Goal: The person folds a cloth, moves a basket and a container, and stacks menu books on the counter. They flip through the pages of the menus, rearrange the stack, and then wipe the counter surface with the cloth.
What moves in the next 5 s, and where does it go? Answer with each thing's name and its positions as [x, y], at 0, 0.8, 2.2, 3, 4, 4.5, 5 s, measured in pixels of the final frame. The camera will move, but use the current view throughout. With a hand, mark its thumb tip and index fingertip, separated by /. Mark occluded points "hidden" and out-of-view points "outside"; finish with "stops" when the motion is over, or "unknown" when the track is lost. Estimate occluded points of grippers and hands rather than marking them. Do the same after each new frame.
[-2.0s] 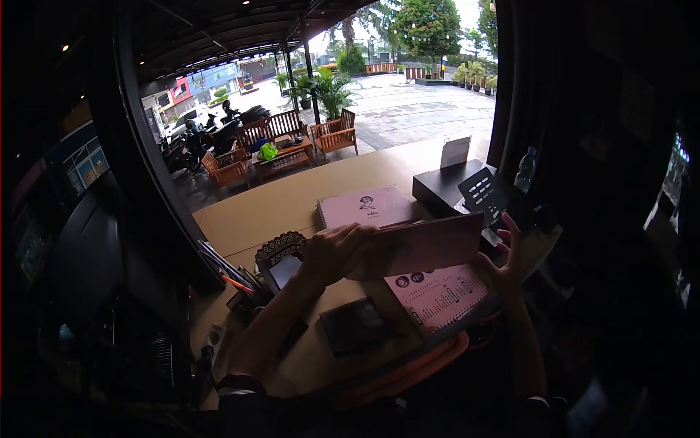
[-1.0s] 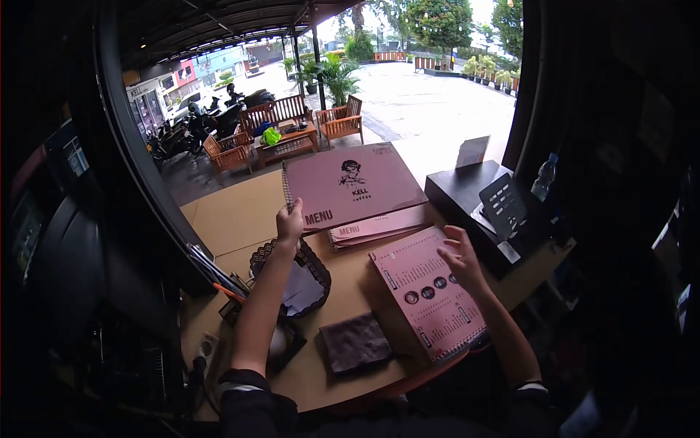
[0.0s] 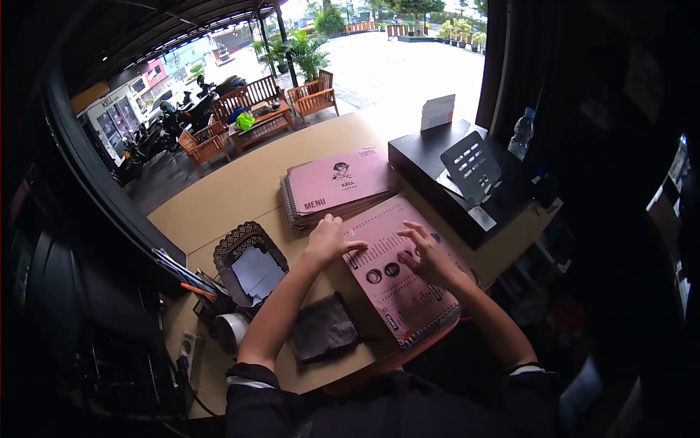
pink spiral-bound menu book: [402, 272] [406, 276] [430, 157] [343, 203] [338, 177] [328, 179] [323, 179]
left hand: [365, 245]/[337, 222] [345, 191]/[343, 184] [304, 227]/[305, 212] [315, 214]/[294, 191] [297, 181]/[278, 178] [297, 195]/[272, 191] [344, 213]/[332, 212]
right hand: [400, 255]/[400, 236] [453, 272]/[474, 241] [551, 131]/[549, 115] [344, 229]/[338, 219] [382, 205]/[385, 186] [361, 187]/[379, 164] [369, 198]/[376, 172]

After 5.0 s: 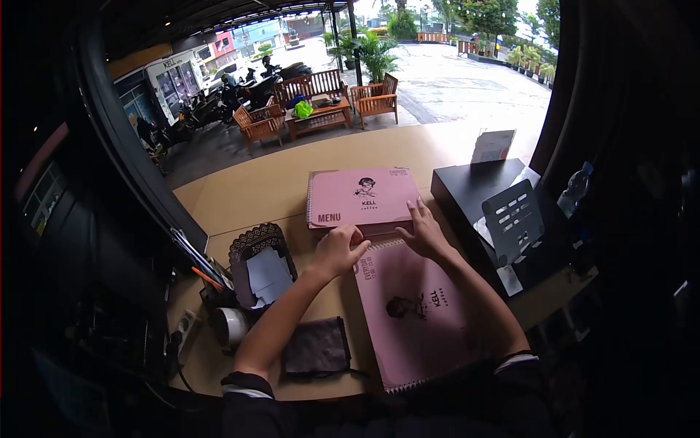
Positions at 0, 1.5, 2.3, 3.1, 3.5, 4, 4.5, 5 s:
pink spiral-bound menu book: [418, 310] [372, 302] [353, 184] [355, 200] stops
pink spiral-bound menu book: hidden [395, 324] [395, 324] [395, 324] [407, 325] [371, 318] [407, 307] [443, 276]
left hand: [366, 241]/[355, 236] [316, 284]/[335, 261] [279, 248]/[286, 241] [346, 287]/[348, 285] [369, 318]/[371, 310] [331, 288]/[346, 285] [331, 280]/[337, 257] [350, 264]/[353, 248]
right hand: [399, 228]/[413, 201] [430, 296]/[453, 269] [369, 194]/[365, 198] [394, 222]/[389, 226] [454, 318]/[469, 307] [432, 322]/[443, 305] [448, 327]/[455, 306] [481, 302]/[489, 292]

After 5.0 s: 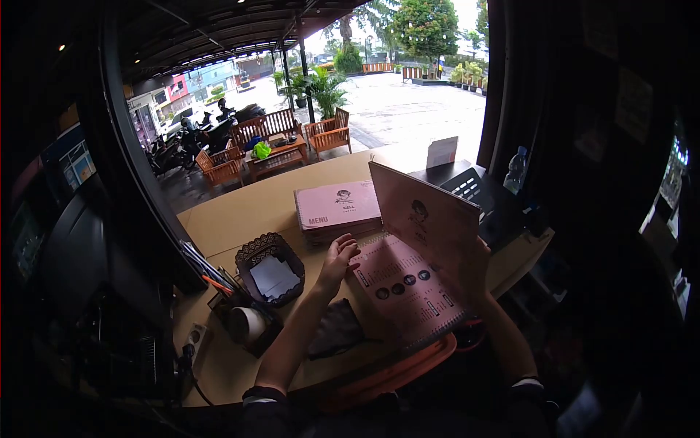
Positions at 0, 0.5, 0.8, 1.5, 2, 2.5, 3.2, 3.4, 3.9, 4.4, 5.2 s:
pink spiral-bound menu book: [424, 219] [430, 222] [430, 224] [406, 223] [432, 213] [365, 178] [347, 196] [341, 203] stops
pink spiral-bound menu book: [405, 287] [405, 287] [405, 287] [406, 287] [409, 282] [409, 282] [409, 282] [406, 285] [401, 287] [395, 288] [407, 257]
left hand: [352, 240]/[350, 233] [372, 251]/[350, 229] [374, 265]/[351, 250] [372, 264]/[355, 247] [379, 228]/[365, 217] [296, 184]/[307, 193] [306, 203]/[295, 205] [344, 236]/[337, 237] [358, 279]/[359, 285] [346, 272]/[353, 273] [360, 248]/[358, 236]
right hand: [455, 239]/[459, 232] [460, 244]/[463, 236] [457, 243]/[459, 238] [440, 251]/[440, 238] [463, 234]/[468, 223] [426, 177]/[442, 157] [415, 255]/[417, 230] [421, 276]/[440, 254] [423, 278]/[435, 270] [422, 277]/[425, 271] [445, 248]/[442, 242]

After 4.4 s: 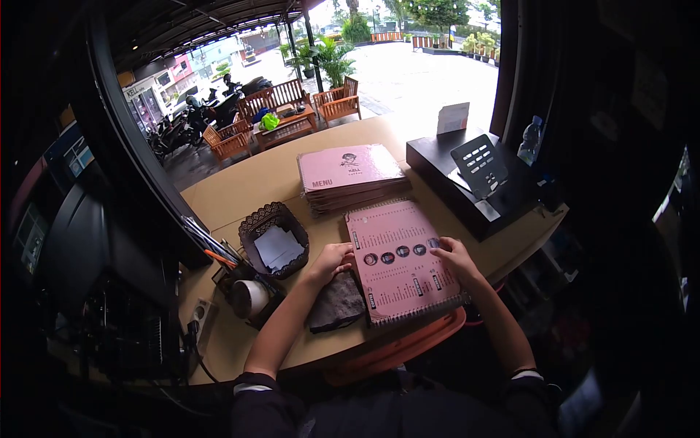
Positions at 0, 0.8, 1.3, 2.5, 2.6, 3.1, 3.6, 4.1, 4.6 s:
pink spiral-bound menu book: [401, 260] [412, 226] [464, 178] [441, 222] [440, 222] [446, 228] [456, 230] [472, 222] [457, 232]
left hand: [351, 242]/[359, 243] [363, 216]/[362, 203] [366, 216]/[378, 213] [379, 252]/[389, 251] [378, 252]/[389, 250] [435, 314]/[442, 304] [444, 316]/[455, 302] [450, 312]/[455, 300] [468, 298]/[466, 275]
right hand: [431, 247]/[434, 242] [455, 218]/[451, 211] [510, 202]/[509, 190] [484, 229]/[482, 222] [485, 229]/[483, 223] [484, 233]/[479, 220] [483, 223]/[475, 214] [497, 225]/[490, 217] [464, 225]/[464, 209]

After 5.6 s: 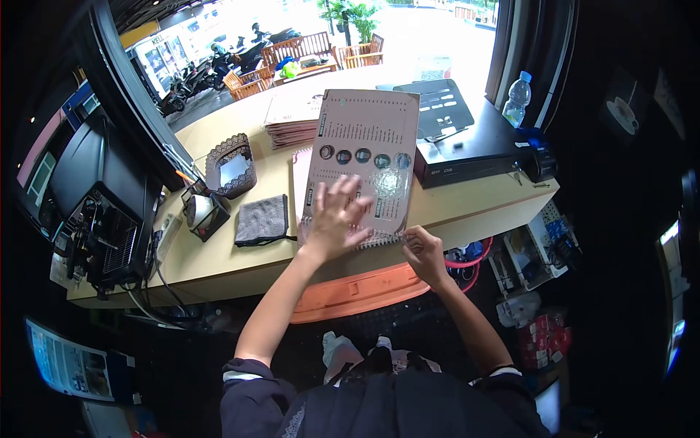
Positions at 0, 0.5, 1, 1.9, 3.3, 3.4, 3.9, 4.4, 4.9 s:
pink spiral-bound menu book: [363, 164] [361, 156] [331, 175] [328, 184] [372, 153] [387, 148] [417, 181] [429, 190] [443, 200]
left hand: [368, 225]/[370, 196] [320, 184]/[310, 182] [298, 221]/[296, 213] [301, 224]/[300, 221] [320, 196]/[316, 198] [335, 188]/[327, 185] [342, 197]/[334, 163] [356, 159]/[356, 161] [368, 107]/[358, 100]
right hand: [404, 243]/[406, 235] [404, 241]/[406, 235] [400, 239]/[401, 234] [401, 237]/[408, 230] [407, 204]/[423, 161] [415, 186]/[434, 157] [476, 193]/[481, 170] [500, 225]/[500, 202] [502, 240]/[495, 222]

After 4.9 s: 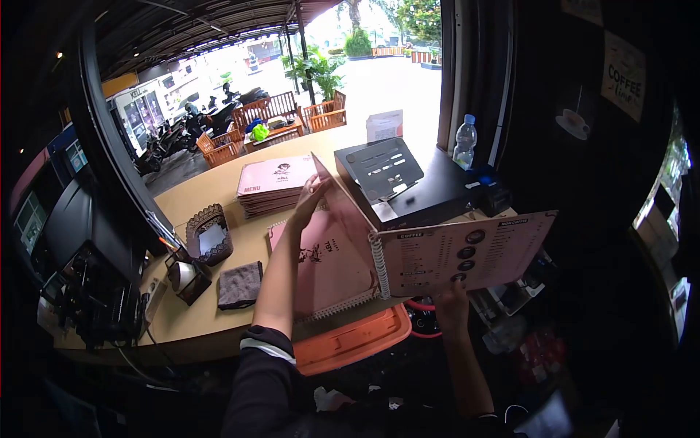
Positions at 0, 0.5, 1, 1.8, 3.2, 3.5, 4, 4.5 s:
pink spiral-bound menu book: [399, 252] [380, 223] [314, 244] [318, 243] [315, 248] stops
left hand: [325, 177]/[317, 170] [258, 178]/[248, 185] [181, 202]/[178, 203] [203, 244]/[188, 232] [322, 298]/[315, 288] stops
right hand: [458, 277]/[450, 263] [433, 272]/[442, 259] [371, 291]/[372, 287] [374, 275]/[373, 270] [366, 249]/[370, 249] [353, 273]/[355, 272] [330, 288]/[336, 287] [332, 284]/[338, 288]

